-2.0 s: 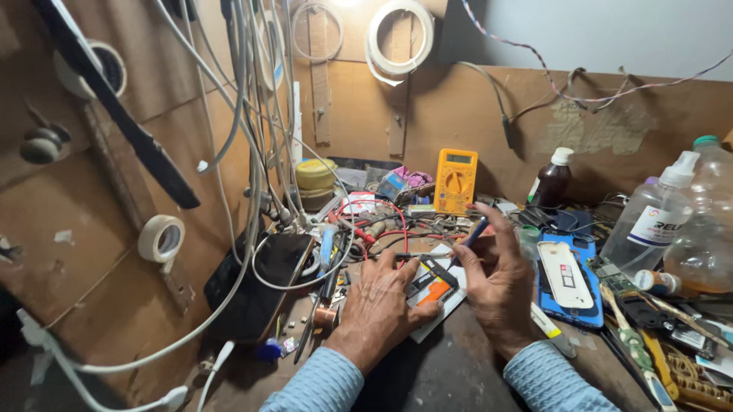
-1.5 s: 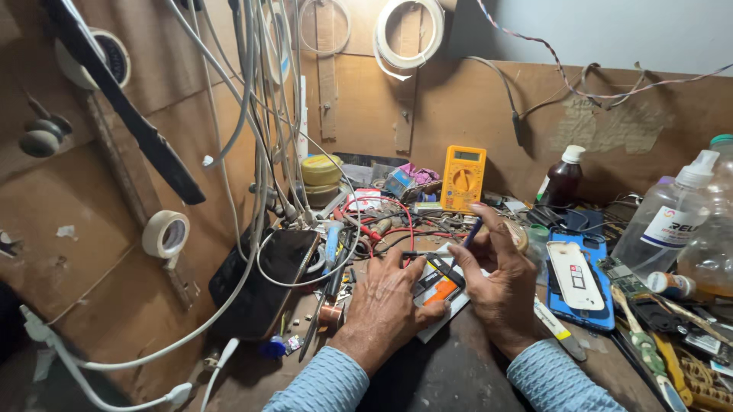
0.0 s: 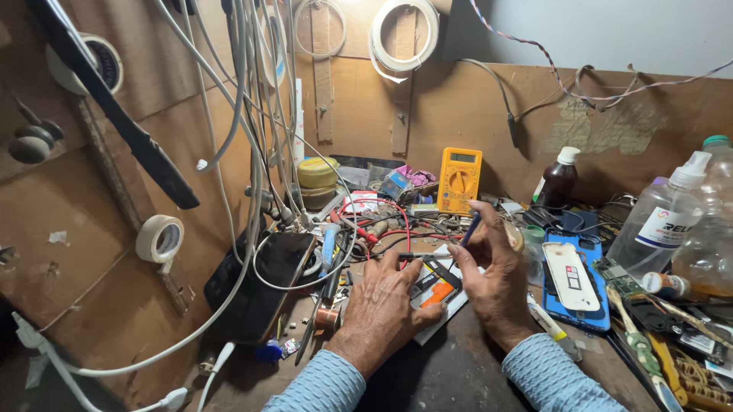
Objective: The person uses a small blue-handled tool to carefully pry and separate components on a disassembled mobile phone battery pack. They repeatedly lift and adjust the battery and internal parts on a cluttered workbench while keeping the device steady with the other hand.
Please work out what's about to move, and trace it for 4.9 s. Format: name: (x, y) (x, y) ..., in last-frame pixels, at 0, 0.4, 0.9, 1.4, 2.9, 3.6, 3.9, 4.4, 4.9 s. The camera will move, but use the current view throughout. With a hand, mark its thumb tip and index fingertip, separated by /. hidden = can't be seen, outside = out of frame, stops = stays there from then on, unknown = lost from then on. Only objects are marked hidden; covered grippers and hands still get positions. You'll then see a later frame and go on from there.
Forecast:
small blue-handled screwdriver: (467, 237) (470, 238) (490, 232) (480, 231) (465, 235) (460, 231) (464, 227) stops
right hand: (450, 249)/(473, 202) (452, 250)/(476, 203) (476, 240)/(510, 199) (467, 238)/(499, 198) (453, 247)/(474, 200) (445, 243)/(467, 193) (447, 236)/(469, 191) (458, 233)/(471, 191) (454, 232)/(471, 194)

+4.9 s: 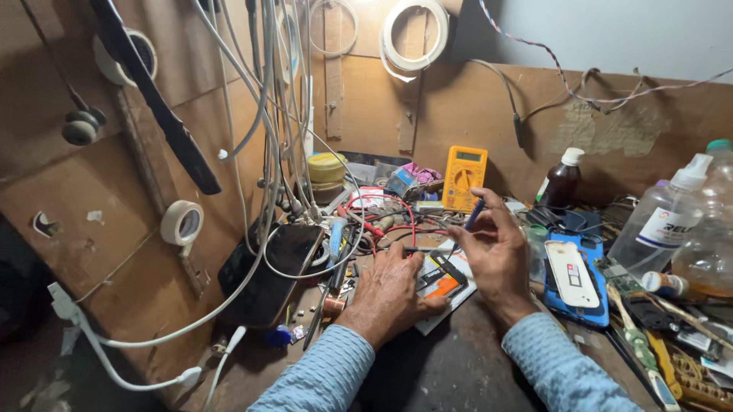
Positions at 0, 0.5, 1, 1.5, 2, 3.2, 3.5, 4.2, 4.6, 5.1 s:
small blue-handled screwdriver: (468, 224) (466, 224) (468, 217) (468, 219) (466, 222) (481, 223) (489, 216) (458, 236) stops
right hand: (457, 229)/(475, 192) (459, 221)/(470, 188) (460, 221)/(469, 181) (454, 224)/(470, 187) (458, 221)/(468, 187) (475, 230)/(498, 180) (485, 228)/(490, 196) (443, 249)/(443, 247) (442, 251)/(444, 244) (440, 246)/(448, 249)

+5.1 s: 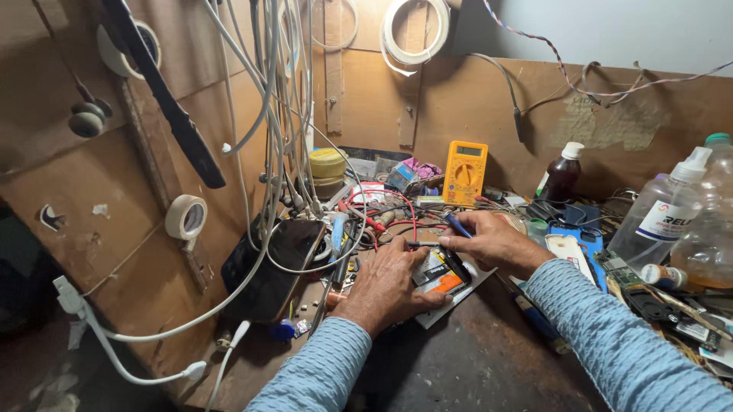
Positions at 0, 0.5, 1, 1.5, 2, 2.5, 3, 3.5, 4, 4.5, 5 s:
small blue-handled screwdriver: (460, 229) (463, 228) (465, 228) (463, 224) (466, 225) (469, 228) (475, 227) (497, 241) (505, 265) (486, 244) (470, 245)
black plastic phone inner cover: (456, 265) (456, 265) (457, 264) (457, 264) (458, 265) (459, 266) (462, 265) (491, 287) (497, 311) stops
right hand: (441, 240)/(449, 244) (446, 242)/(449, 243) (447, 241)/(450, 241) (446, 240)/(451, 241) (448, 241)/(451, 242) (450, 243)/(453, 245) (455, 238)/(456, 242) (477, 258)/(482, 261) (486, 285)/(497, 288) (466, 256)/(479, 268) (452, 253)/(461, 263)

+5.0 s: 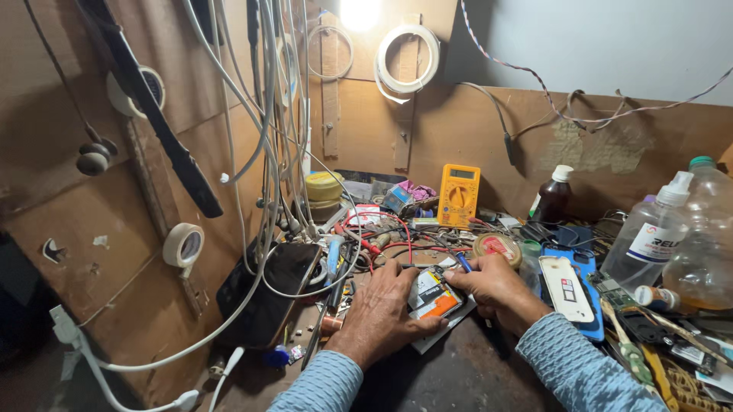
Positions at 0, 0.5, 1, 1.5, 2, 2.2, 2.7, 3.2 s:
left hand: (439, 327)/(414, 276) (441, 315)/(415, 273) (426, 267)/(419, 265) (431, 280)/(427, 268) stops

